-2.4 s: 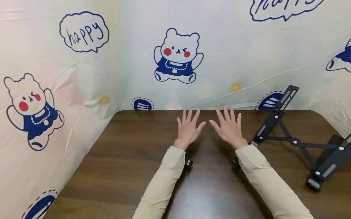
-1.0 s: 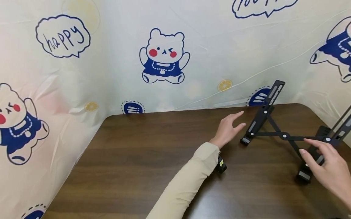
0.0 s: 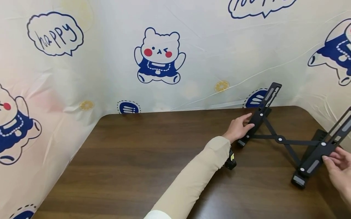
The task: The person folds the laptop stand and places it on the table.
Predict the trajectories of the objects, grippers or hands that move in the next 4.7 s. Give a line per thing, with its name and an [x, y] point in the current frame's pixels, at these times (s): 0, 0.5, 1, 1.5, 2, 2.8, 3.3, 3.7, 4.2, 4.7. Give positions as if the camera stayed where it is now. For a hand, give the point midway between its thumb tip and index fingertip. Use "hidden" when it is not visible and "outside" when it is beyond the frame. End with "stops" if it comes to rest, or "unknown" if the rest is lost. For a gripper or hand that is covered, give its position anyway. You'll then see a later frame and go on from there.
black folding laptop stand: [280, 139] [280, 139] [280, 139] [274, 142] [260, 142] [234, 141] [220, 140] [207, 138] [201, 137] [201, 137]
left hand: [249, 119] [247, 120] [246, 123] [239, 127] [224, 131] [201, 138] [187, 140] [176, 139] [170, 139] [169, 140]
right hand: [327, 152] [319, 156] [318, 158] [310, 158] [293, 154] [266, 144] [247, 139] [233, 136] [226, 135] [225, 136]

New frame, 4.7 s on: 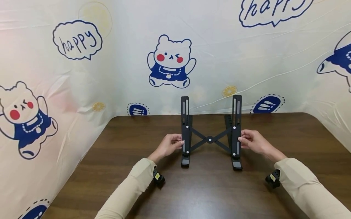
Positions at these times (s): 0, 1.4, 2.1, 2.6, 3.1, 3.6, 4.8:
black folding laptop stand: [210, 139] [208, 135] [208, 132] [208, 130] stops
left hand: [178, 141] [181, 141] [185, 141] [188, 141] [190, 142] [192, 142] [197, 143]
right hand: [233, 139] [228, 139] [224, 140] [220, 140] [217, 140] [213, 140] [208, 141]

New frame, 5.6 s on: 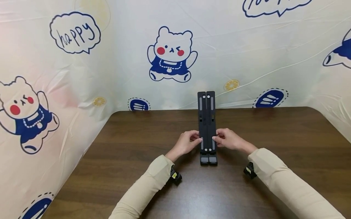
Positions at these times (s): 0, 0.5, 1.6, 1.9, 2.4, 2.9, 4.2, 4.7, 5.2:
black folding laptop stand: [207, 125] [207, 125] [208, 125] [208, 126] [210, 127] [211, 128] [211, 129] stops
left hand: [197, 137] [195, 141] [207, 165] [207, 165] [199, 166] [190, 163] [186, 160] stops
right hand: [209, 139] [214, 106] [200, 93] [200, 93] [208, 96] [215, 98] [219, 98] [220, 100] [223, 103]

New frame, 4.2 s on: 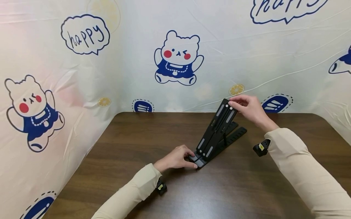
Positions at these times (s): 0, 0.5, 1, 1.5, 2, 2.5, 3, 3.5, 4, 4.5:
black folding laptop stand: [216, 132] [218, 132] [219, 133] [221, 136] stops
left hand: [191, 163] [192, 163] [190, 161] [185, 153] [184, 149] stops
right hand: [225, 102] [226, 104] [229, 106] [234, 113] [235, 115] [235, 115] [250, 127] [248, 145] [247, 147] [247, 149]

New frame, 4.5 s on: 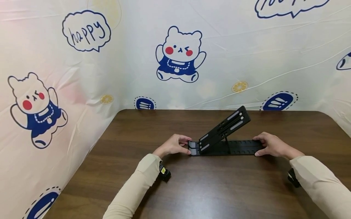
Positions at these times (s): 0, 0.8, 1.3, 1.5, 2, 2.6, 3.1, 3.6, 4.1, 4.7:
black folding laptop stand: [223, 136] [223, 137] [223, 138] [224, 139] [224, 141] [223, 145] [220, 146] [217, 147] stops
left hand: [186, 147] [184, 140] [186, 132] [187, 132] [189, 130] [191, 127] [193, 125] [195, 124] [200, 123] [202, 123]
right hand: [249, 147] [250, 154] [251, 160] [251, 163] [250, 171] [246, 177] [239, 182] [233, 185] [229, 188] [223, 190]

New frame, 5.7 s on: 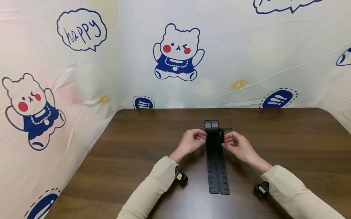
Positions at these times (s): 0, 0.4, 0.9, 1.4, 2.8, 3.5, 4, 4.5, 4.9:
left hand: [201, 138] [203, 142] [205, 139] [205, 134] [203, 125] [203, 124] [203, 125] [202, 130] [202, 132]
right hand: [219, 143] [218, 144] [218, 143] [219, 138] [218, 126] [218, 125] [218, 126] [218, 131] [218, 133]

